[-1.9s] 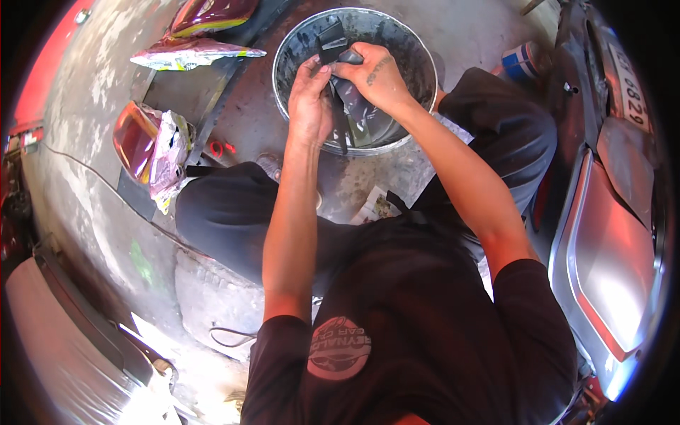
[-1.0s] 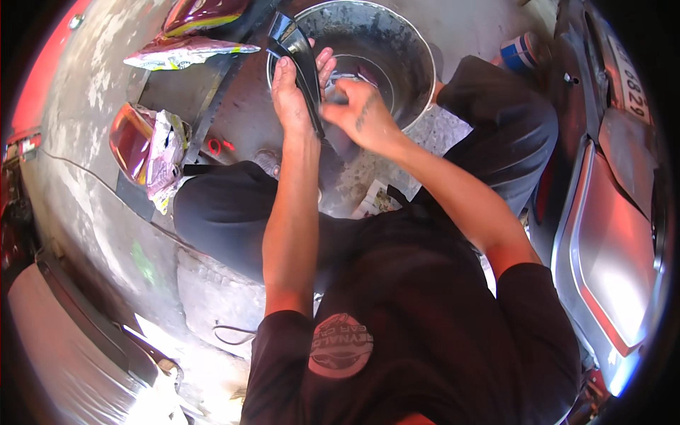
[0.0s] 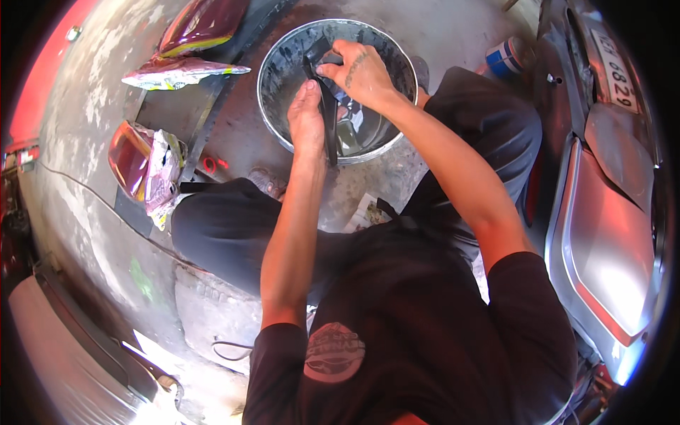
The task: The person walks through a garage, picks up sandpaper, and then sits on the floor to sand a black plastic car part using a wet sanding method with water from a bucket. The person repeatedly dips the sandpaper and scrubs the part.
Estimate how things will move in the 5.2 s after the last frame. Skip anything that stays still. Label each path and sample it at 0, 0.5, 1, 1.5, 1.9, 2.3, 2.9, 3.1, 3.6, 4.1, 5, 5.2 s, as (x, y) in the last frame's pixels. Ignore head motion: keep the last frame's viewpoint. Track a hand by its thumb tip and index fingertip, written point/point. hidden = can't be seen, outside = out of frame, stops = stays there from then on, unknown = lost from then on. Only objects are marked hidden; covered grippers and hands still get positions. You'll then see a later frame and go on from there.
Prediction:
black plastic car trim part: (325, 98) (315, 102) (311, 87) (313, 87) (322, 85) (323, 91) (315, 100) (325, 114) (321, 109) (317, 95) (312, 100) (322, 104)
folded dark sandpaper: (334, 70) (329, 107) (318, 109) (329, 92) (318, 113) (335, 73) (325, 86) (327, 85) (323, 88) (333, 78) (325, 96) (330, 71)
left hand: (307, 83)/(322, 79) (298, 82)/(315, 77) (295, 77)/(328, 74) (293, 75)/(315, 67) (303, 77)/(330, 82) (299, 85)/(320, 81) (303, 81)/(315, 73) (310, 93)/(323, 83) (311, 88)/(324, 77) (299, 76)/(323, 67) (301, 85)/(310, 80) (307, 83)/(320, 79)
right hand: (324, 78)/(333, 67) (320, 107)/(328, 97) (308, 122)/(321, 115) (321, 91)/(331, 86) (307, 120)/(325, 110) (320, 79)/(345, 76) (310, 100)/(337, 91) (309, 87)/(339, 82) (307, 88)/(332, 83) (325, 75)/(335, 69) (315, 88)/(327, 82) (319, 72)/(333, 68)

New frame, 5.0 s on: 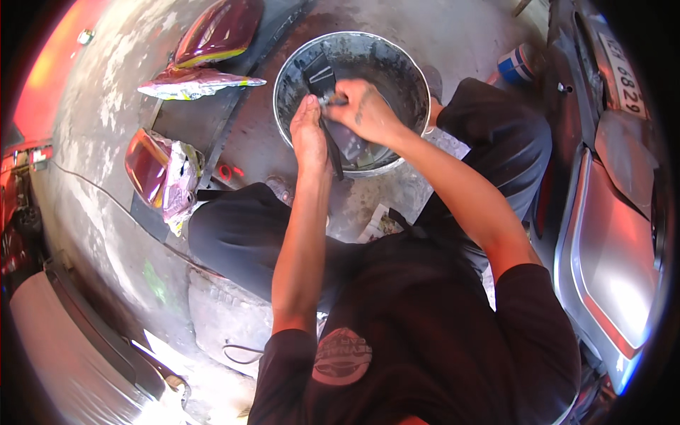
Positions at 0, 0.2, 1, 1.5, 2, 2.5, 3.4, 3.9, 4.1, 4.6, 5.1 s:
black plastic car trim part: (324, 112) (334, 116) (330, 113) (329, 121) (327, 120) (316, 106) (298, 106) (316, 106) (321, 114) (321, 120) (328, 123)
folded dark sandpaper: (337, 108) (341, 83) (349, 110) (341, 97) (342, 97) (334, 126) (327, 134) (336, 128) (333, 97) (334, 106) (331, 118)
left hand: (313, 98)/(322, 92) (318, 96)/(331, 90) (317, 99)/(326, 95) (316, 100)/(324, 95) (309, 95)/(320, 88) (296, 93)/(312, 81) (282, 100)/(303, 80) (301, 99)/(321, 86) (303, 97)/(312, 89) (307, 98)/(329, 91) (314, 104)/(332, 96)
right hand: (326, 100)/(338, 94) (330, 84)/(344, 80) (338, 103)/(352, 100) (331, 100)/(344, 95) (330, 94)/(341, 88) (326, 129)/(335, 123) (317, 139)/(324, 131) (327, 125)/(336, 117) (325, 96)/(337, 87) (317, 106)/(331, 97) (318, 106)/(333, 99)

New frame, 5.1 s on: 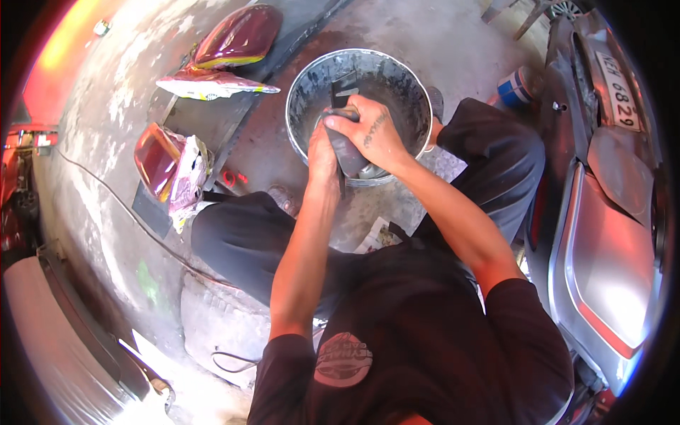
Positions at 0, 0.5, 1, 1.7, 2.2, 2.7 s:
black plastic car trim part: (338, 133) (349, 130) (342, 136) (295, 103) (291, 106) (286, 109)
folded dark sandpaper: (342, 127) (382, 89) (385, 96) (365, 122) (348, 131) (347, 121)
left hand: (327, 114)/(344, 108) (336, 109)/(358, 114) (327, 102)/(364, 106) (305, 94)/(325, 91) (304, 99)/(327, 102) (297, 100)/(325, 99)
right hand: (331, 115)/(346, 110) (366, 84)/(372, 80) (371, 92)/(376, 88) (353, 117)/(361, 117) (338, 133)/(343, 126) (339, 118)/(344, 110)

